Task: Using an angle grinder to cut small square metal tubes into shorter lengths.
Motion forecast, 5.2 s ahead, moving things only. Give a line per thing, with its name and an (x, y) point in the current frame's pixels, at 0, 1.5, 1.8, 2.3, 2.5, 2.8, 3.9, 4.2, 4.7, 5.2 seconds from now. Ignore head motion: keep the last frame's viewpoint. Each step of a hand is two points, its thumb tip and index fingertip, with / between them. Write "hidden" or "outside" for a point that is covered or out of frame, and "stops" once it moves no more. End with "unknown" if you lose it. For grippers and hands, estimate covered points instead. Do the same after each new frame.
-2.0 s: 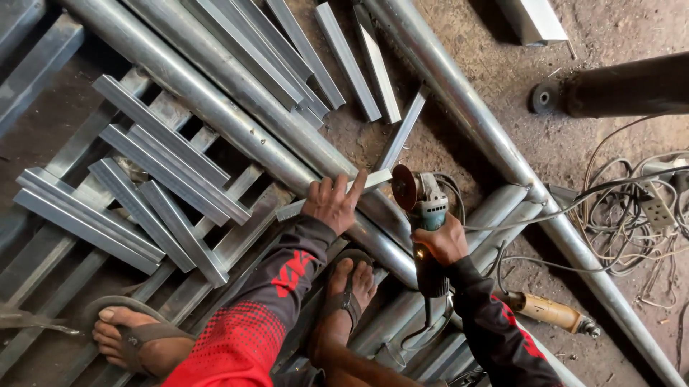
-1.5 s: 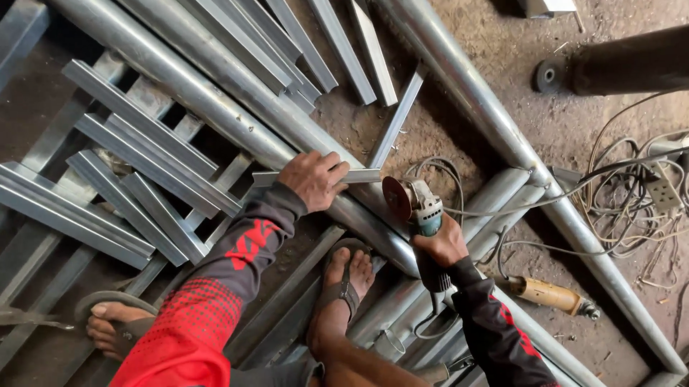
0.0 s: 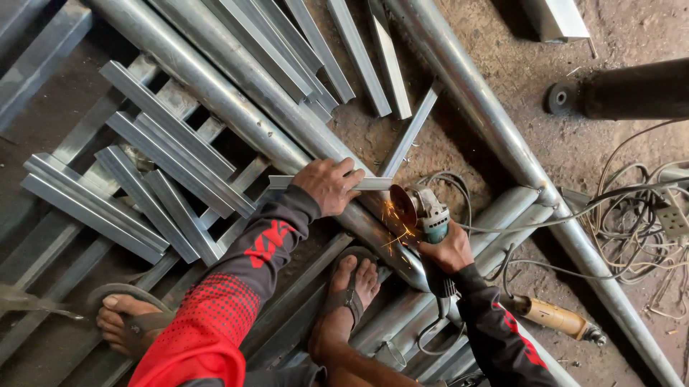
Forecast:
angle grinder: (434, 229) (438, 241) (431, 228) (434, 223) (436, 220) (436, 216) (434, 211) (433, 216) (444, 219) (437, 206)
left hand: (359, 192)/(361, 173) (354, 171)/(345, 163) (352, 181)/(351, 164) (351, 176)/(350, 165) (348, 178)/(347, 166) (349, 179)/(347, 167) (349, 177)/(348, 168) (351, 176)/(349, 168) (343, 181)/(367, 166) (346, 178)/(376, 163)
right hand: (412, 244)/(430, 236) (416, 252)/(433, 247) (413, 241)/(430, 233) (415, 234)/(432, 224) (417, 233)/(436, 221) (418, 229)/(435, 218) (413, 226)/(427, 216) (413, 229)/(429, 216) (424, 230)/(438, 226) (413, 217)/(428, 211)

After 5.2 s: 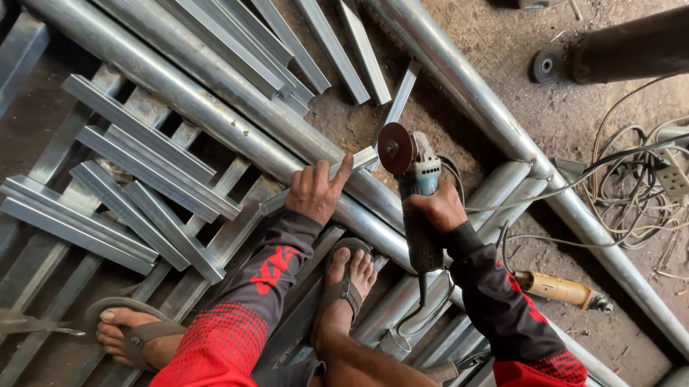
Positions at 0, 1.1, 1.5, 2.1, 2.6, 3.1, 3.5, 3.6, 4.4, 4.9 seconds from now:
angle grinder: (422, 190) (426, 186) (427, 188) (425, 187) (424, 188) (441, 214) (433, 208) (434, 211) (418, 219) (414, 220)
short square metal tube: (320, 182) (316, 182) (316, 182) (316, 180) (316, 180) (318, 182) (313, 175) (306, 164) stops
left hand: (326, 171)/(354, 153) (330, 173)/(354, 154) (332, 175)/(353, 153) (335, 171)/(355, 153) (338, 171)/(355, 154) (342, 176)/(345, 159) (336, 176)/(341, 164) (323, 170)/(336, 158) (346, 170)/(333, 157) (332, 164)/(332, 159)
right hand: (398, 204)/(414, 196) (400, 204)/(413, 198) (401, 209)/(416, 201) (398, 193)/(418, 189) (389, 200)/(414, 194) (417, 227)/(433, 223) (412, 222)/(431, 213) (417, 225)/(437, 213) (400, 234)/(417, 224) (398, 235)/(413, 224)

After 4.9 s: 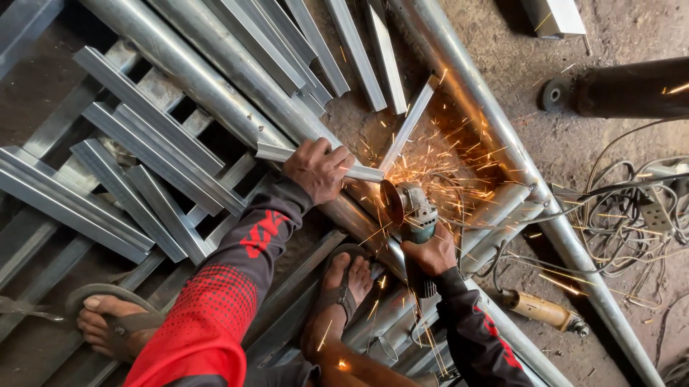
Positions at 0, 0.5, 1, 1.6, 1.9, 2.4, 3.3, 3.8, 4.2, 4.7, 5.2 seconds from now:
angle grinder: (419, 231) (417, 229) (418, 228) (419, 230) (427, 226) (427, 223) (426, 222) (420, 215) (421, 208) (425, 207) (425, 203)
short square metal tube: (320, 163) (319, 165) (321, 165) (319, 168) (320, 149) (337, 29) stops
short square metal tube: (149, 111) (149, 111) (149, 111) (149, 111) (149, 111) (149, 111) (311, 153) (312, 156) stops
left hand: (345, 167)/(345, 163) (336, 169)/(343, 166) (338, 167)/(342, 165) (354, 179)/(345, 168) (326, 153)/(338, 150) (298, 88)/(301, 60) (342, 156)/(348, 147) (338, 163)/(340, 145) (338, 162)/(340, 147) (333, 157)/(336, 150) (328, 157)/(336, 149)
right hand: (401, 244)/(417, 235) (400, 243)/(416, 235) (398, 239)/(415, 234) (405, 237)/(419, 235) (411, 233)/(422, 230) (418, 228)/(422, 232) (414, 227)/(422, 223) (400, 230)/(418, 221) (403, 221)/(420, 212) (403, 221)/(422, 211) (405, 217)/(425, 205)

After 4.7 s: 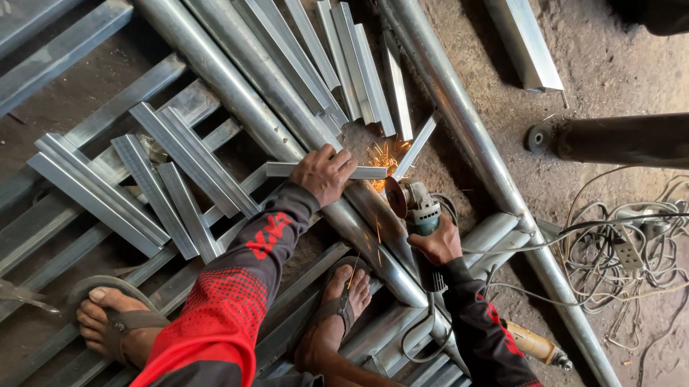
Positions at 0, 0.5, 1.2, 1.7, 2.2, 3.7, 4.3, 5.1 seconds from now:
short square metal tube: (326, 171) (325, 171) (326, 170) (327, 172) (337, 198) stops
left hand: (345, 172)/(349, 165) (341, 171)/(350, 164) (343, 172)/(352, 162) (343, 172)/(348, 166) (357, 192)/(367, 176) (354, 192)/(375, 174) (352, 192)/(373, 174) (356, 197)/(370, 179)

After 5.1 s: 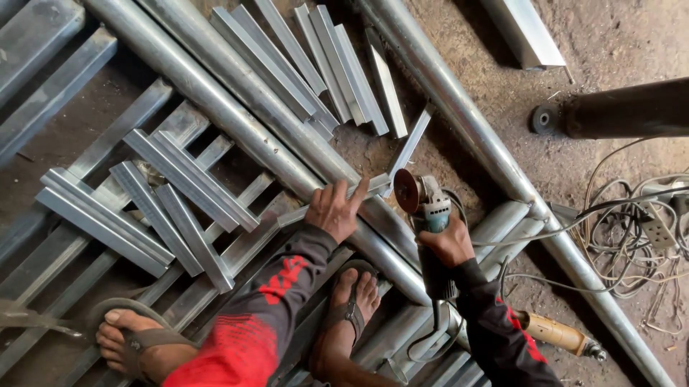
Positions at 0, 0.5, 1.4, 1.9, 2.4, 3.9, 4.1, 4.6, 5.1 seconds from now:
angle grinder: (434, 224) (429, 238) (426, 238) (425, 234) (424, 231) (430, 240) (426, 234) (426, 233) (431, 232)
short square metal tube: (335, 202) (325, 187) (324, 186) (325, 185) (325, 185) (329, 176) stops
left hand: (353, 200)/(365, 180) (349, 198)/(352, 183) (340, 192)/(352, 184) (349, 194)/(351, 182) (347, 193)/(350, 181) (348, 188)/(348, 172) stops
right hand: (413, 233)/(429, 229) (408, 256)/(423, 247) (408, 251)/(425, 239) (407, 246)/(422, 240) (405, 245)/(421, 238) (411, 253)/(427, 248) (409, 249)/(426, 242) (410, 246)/(427, 236) (413, 243)/(431, 235)

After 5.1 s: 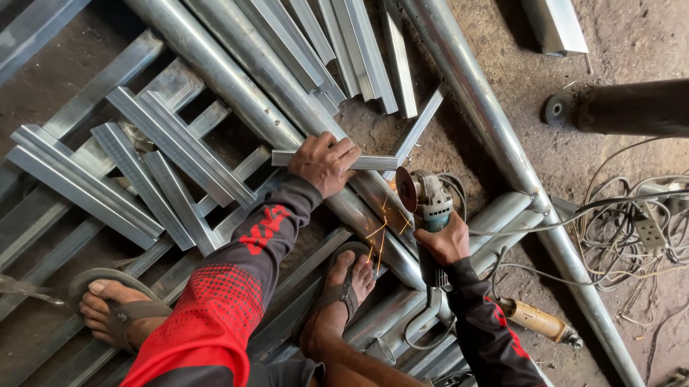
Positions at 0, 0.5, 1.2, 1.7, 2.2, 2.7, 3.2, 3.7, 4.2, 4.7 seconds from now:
angle grinder: (434, 220) (435, 219) (434, 209) (434, 213) (442, 223) (443, 210) (443, 206) stops
short square metal tube: (335, 160) (334, 161) (334, 161) (335, 162) (333, 166) (348, 188) stops
left hand: (351, 170)/(354, 153) (350, 169)/(354, 153) (344, 162)/(352, 156) (344, 163)/(353, 157) (349, 170)/(354, 159) (345, 183)/(380, 165) (346, 182)/(381, 164) (350, 181)/(377, 164) (351, 182)/(376, 163) (350, 187)/(376, 163)
right hand: (414, 231)/(433, 224) (414, 230)/(433, 220) (414, 216)/(432, 213) (412, 219)/(430, 214) (420, 234)/(435, 230) (416, 216)/(434, 212) stops

